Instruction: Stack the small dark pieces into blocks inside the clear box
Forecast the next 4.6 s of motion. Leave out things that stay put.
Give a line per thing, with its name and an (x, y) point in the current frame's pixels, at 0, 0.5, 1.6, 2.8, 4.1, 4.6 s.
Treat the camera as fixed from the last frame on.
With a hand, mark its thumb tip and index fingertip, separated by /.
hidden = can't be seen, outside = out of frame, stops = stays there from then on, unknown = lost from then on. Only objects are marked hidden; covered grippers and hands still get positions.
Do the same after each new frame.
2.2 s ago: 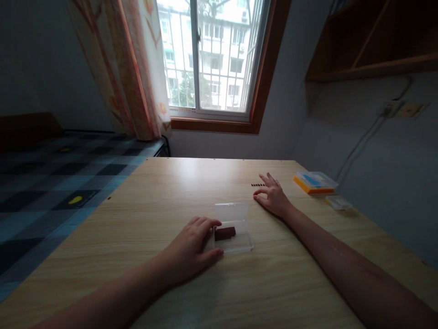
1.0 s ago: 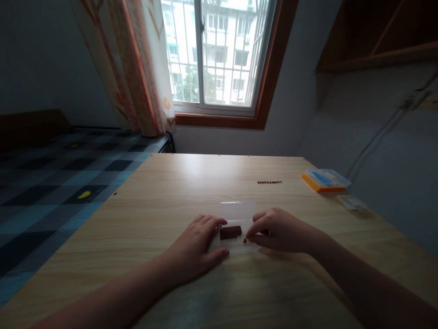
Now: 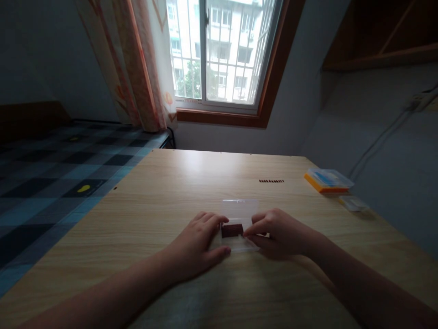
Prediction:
right hand: (253, 239)/(246, 243) (254, 239)/(246, 243) (284, 187)/(284, 176) (290, 196)/(287, 196) (247, 240)/(241, 245) (251, 245)/(243, 249)

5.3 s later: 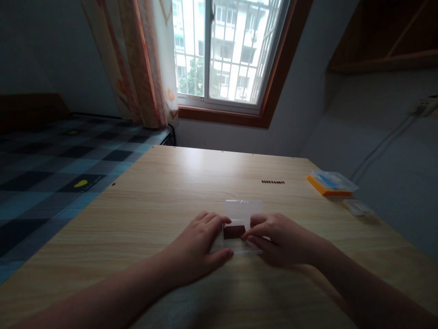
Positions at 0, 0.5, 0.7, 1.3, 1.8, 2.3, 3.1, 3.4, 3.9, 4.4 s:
right hand: (251, 240)/(247, 248) (252, 240)/(252, 249) (252, 240)/(251, 249) (250, 245)/(243, 253) (249, 245)/(244, 252) (253, 242)/(247, 248) (257, 232)/(254, 240) (256, 233)/(256, 242) (252, 233)/(246, 237) (253, 231)/(250, 237)

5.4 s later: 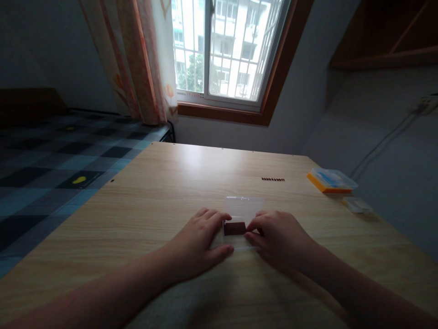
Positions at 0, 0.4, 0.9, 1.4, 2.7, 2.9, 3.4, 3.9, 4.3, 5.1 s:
right hand: (250, 235)/(249, 238) (248, 234)/(251, 238) (250, 229)/(252, 236) (287, 180)/(280, 173) (266, 193)/(263, 195) (266, 197)/(265, 200) (270, 200)/(264, 197) (268, 200)/(264, 197) (266, 198)/(262, 196) (267, 200)/(263, 201)

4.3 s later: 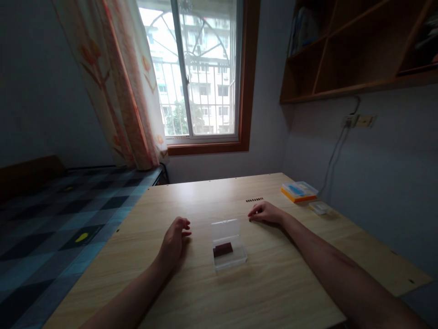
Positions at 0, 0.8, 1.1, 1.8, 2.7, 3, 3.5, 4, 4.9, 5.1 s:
small dark piece: (250, 219) (249, 220) (251, 224) (236, 248) stops
left hand: (181, 218)/(186, 228) (191, 213)/(191, 219) (194, 209)/(192, 216) (198, 211)/(195, 221) (209, 223)/(216, 227) (211, 226)/(219, 231) (214, 228)/(220, 232) stops
right hand: (249, 218)/(248, 217) (250, 220)/(249, 222) (252, 223)/(252, 225) (239, 246)/(236, 251) (244, 244)/(238, 248) (239, 241)/(238, 248) (239, 246)/(238, 252) (241, 244)/(238, 251) (241, 244)/(243, 254) (242, 244)/(240, 252)

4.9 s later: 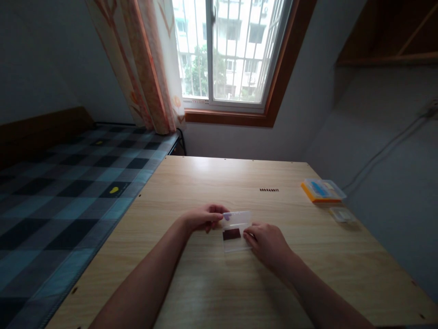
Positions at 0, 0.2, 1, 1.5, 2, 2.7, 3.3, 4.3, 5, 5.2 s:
left hand: (225, 218)/(229, 217) (225, 219)/(229, 217) (228, 221)/(230, 223) (228, 220)/(230, 221) (229, 222)/(232, 222) (228, 225)/(232, 220) (227, 227)/(232, 220) (227, 227)/(232, 218) (228, 225)/(231, 222) (229, 224)/(231, 222)
right hand: (248, 234)/(248, 241) (249, 235)/(246, 239) (249, 233)/(245, 236) (253, 238)/(245, 240) (250, 237)/(240, 234) (272, 214)/(264, 215) (260, 200)/(261, 188) (262, 198)/(260, 199) (250, 237)/(247, 243) (251, 239)/(250, 246)

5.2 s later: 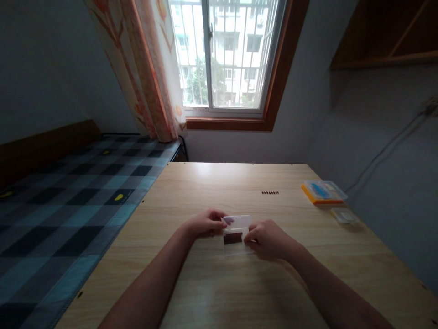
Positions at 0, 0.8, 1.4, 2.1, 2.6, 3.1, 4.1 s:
left hand: (228, 227)/(232, 225) (229, 227)/(231, 225) (229, 227)/(231, 225) (228, 227)/(231, 225) (229, 228)/(231, 225) (229, 228)/(232, 226) (221, 210)/(229, 214)
right hand: (251, 242)/(250, 249) (254, 245)/(253, 250) (252, 242)/(250, 248) (250, 240)/(246, 244) (250, 240)/(250, 247) (250, 240)/(250, 247) (267, 204)/(268, 193)

